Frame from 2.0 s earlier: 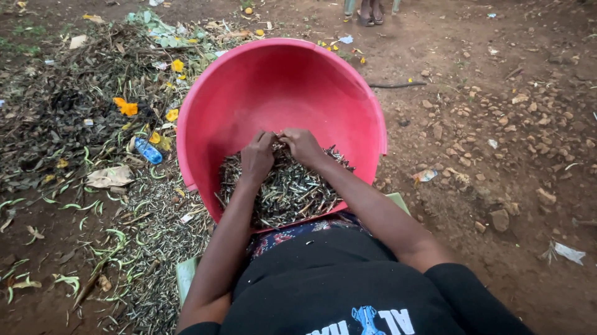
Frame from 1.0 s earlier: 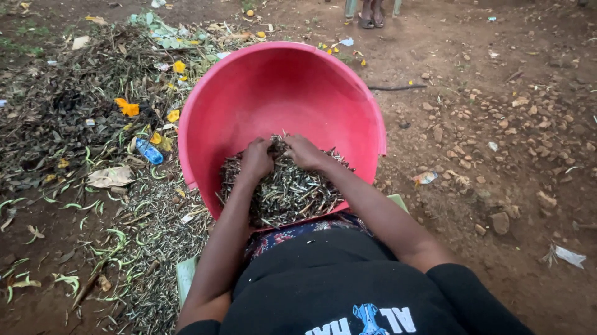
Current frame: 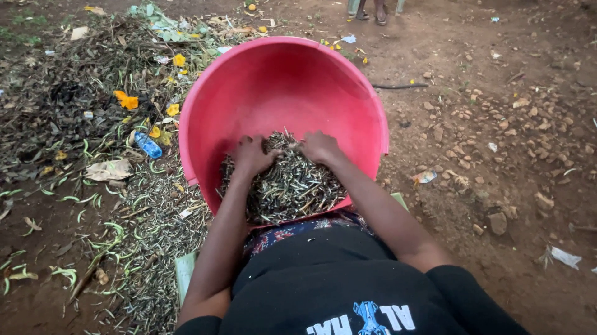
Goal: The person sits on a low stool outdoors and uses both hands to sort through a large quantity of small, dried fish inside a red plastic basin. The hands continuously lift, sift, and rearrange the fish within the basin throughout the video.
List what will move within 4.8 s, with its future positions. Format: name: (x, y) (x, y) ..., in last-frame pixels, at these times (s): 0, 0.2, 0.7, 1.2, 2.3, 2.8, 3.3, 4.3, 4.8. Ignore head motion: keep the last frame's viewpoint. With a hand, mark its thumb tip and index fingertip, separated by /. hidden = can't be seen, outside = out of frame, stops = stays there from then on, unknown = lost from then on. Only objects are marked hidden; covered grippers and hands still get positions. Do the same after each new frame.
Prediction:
left hand: (283, 151)/(265, 142) (274, 149)/(274, 143) (276, 133)/(266, 143) (283, 143)/(250, 142) (235, 122)/(245, 124) (228, 119)/(238, 122) (263, 123)/(257, 122) (272, 115)/(279, 122) (255, 108)/(265, 113)
right hand: (294, 147)/(304, 142) (283, 150)/(281, 139) (282, 134)/(289, 140) (288, 156)/(313, 155) (271, 138)/(286, 114) (249, 167)/(247, 159) (302, 135)/(329, 126) (277, 116)/(277, 117) (263, 155)/(262, 124)

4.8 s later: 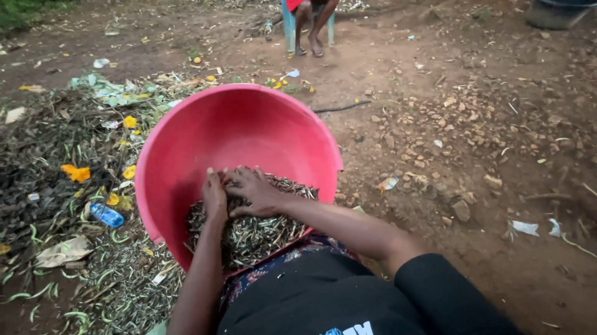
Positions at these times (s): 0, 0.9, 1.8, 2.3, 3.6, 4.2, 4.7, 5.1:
pile of small dried fish: (250, 226) (252, 225) (257, 229) (262, 235) (261, 233) (264, 224) (270, 227) (276, 227)
handful of dried fish scraps: hidden (233, 171) (250, 170) (242, 183) (239, 183) (302, 126) (57, 142) hidden
left hand: (212, 166)/(224, 168) (229, 163)/(225, 162) (238, 164)/(234, 161) (252, 168)/(250, 177) (209, 172)/(195, 160) (269, 185)/(260, 175) (281, 188)/(270, 185) (269, 194)/(266, 189)
right hand: (228, 213)/(221, 182) (219, 167)/(220, 162) (246, 145)/(243, 157) (228, 175)/(230, 178) (228, 179)/(230, 171) (314, 101)/(304, 106) (73, 126)/(74, 107) (238, 177)/(232, 165)

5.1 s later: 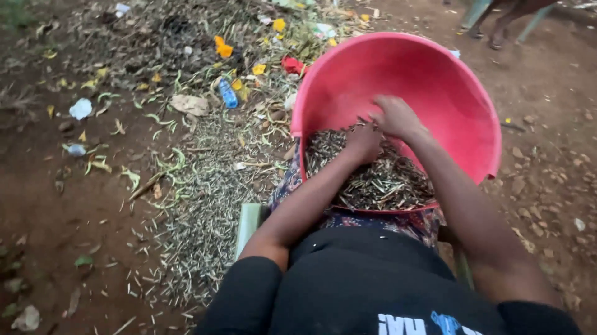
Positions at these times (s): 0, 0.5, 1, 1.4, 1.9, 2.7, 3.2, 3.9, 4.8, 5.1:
pile of small dried fish: (368, 174) (363, 172) (366, 171) (362, 173) (358, 176) (359, 174) stops
left hand: (380, 143)/(378, 137) (366, 117)/(368, 115) (371, 114)/(363, 121) (385, 149)/(372, 128) (362, 117)/(360, 116) (356, 101)/(366, 107) (382, 117)/(381, 129) (367, 111)/(369, 124) (362, 113)/(366, 115) (345, 102)/(363, 113)
right hand: (368, 110)/(369, 97) (386, 145)/(382, 137) (401, 134)/(406, 146) (375, 169)/(390, 162) (360, 131)/(363, 128) (388, 166)/(395, 141) (381, 160)/(388, 136) (360, 141)/(367, 120) (356, 133)/(358, 122) (341, 156)/(348, 135)

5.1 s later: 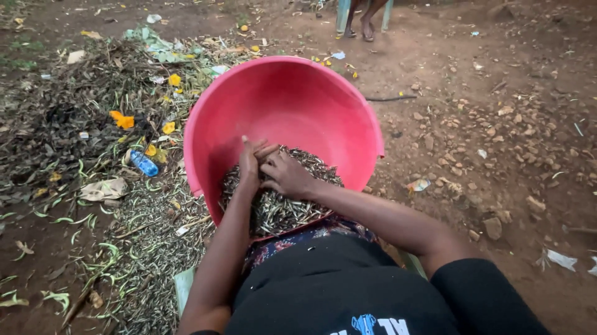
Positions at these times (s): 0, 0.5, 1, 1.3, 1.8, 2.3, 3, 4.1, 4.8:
left hand: (245, 136)/(267, 138) (262, 138)/(268, 139) (266, 137)/(271, 140) (268, 138)/(273, 141) (274, 169)/(277, 156) (263, 160)/(266, 162) (269, 172)/(278, 160) (263, 173)/(267, 169) (278, 164)/(257, 149)
right hand: (258, 187)/(256, 165) (262, 140)/(264, 136) (271, 134)/(270, 140) (265, 163)/(265, 150) (282, 168)/(277, 157) (289, 153)/(280, 151) (288, 172)/(283, 158) (293, 175)/(284, 163) (268, 156)/(275, 143)

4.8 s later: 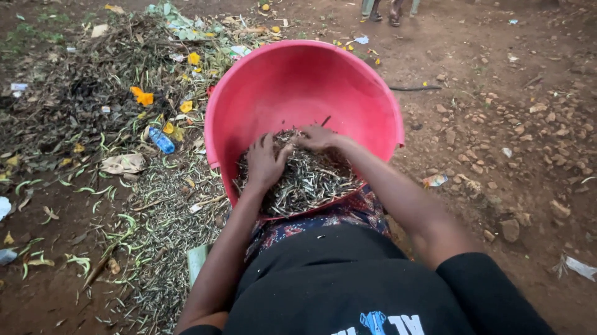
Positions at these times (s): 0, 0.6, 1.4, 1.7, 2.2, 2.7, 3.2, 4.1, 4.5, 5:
left hand: (294, 151)/(274, 134) (272, 153)/(275, 149) (292, 167)/(295, 149) (283, 159)/(283, 160) (304, 154)/(292, 137) (287, 152)/(283, 148) (274, 143)/(269, 140) stops
right hand: (285, 141)/(292, 130) (290, 150)/(283, 147) (306, 174)/(298, 147) (301, 153)/(283, 140) (285, 140)/(287, 122) (288, 149)/(283, 144) (306, 120)/(305, 117) (322, 156)/(311, 167) (324, 155)/(313, 168) (318, 157)/(310, 162)

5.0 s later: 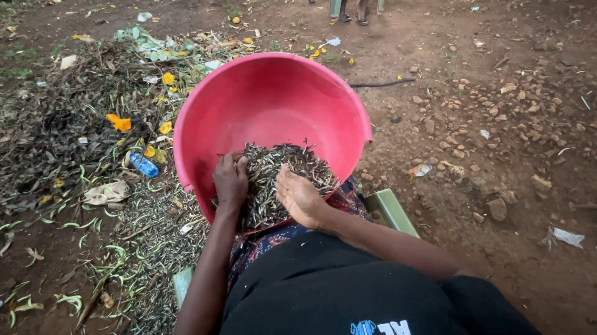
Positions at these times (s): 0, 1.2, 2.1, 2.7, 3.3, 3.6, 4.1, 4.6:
left hand: (246, 158)/(239, 155) (214, 157)/(215, 149) (251, 158)/(237, 146) (245, 137)/(234, 138) (251, 155)/(255, 148) (256, 154)/(250, 152) (256, 154)/(254, 148) (259, 158)/(249, 148)
right hand: (284, 164)/(281, 170) (248, 197)/(226, 179) (264, 150)/(249, 145) (254, 149)/(261, 139) (263, 150)/(258, 149) (241, 130)/(254, 135) (259, 140)/(258, 138) (261, 152)/(273, 139)

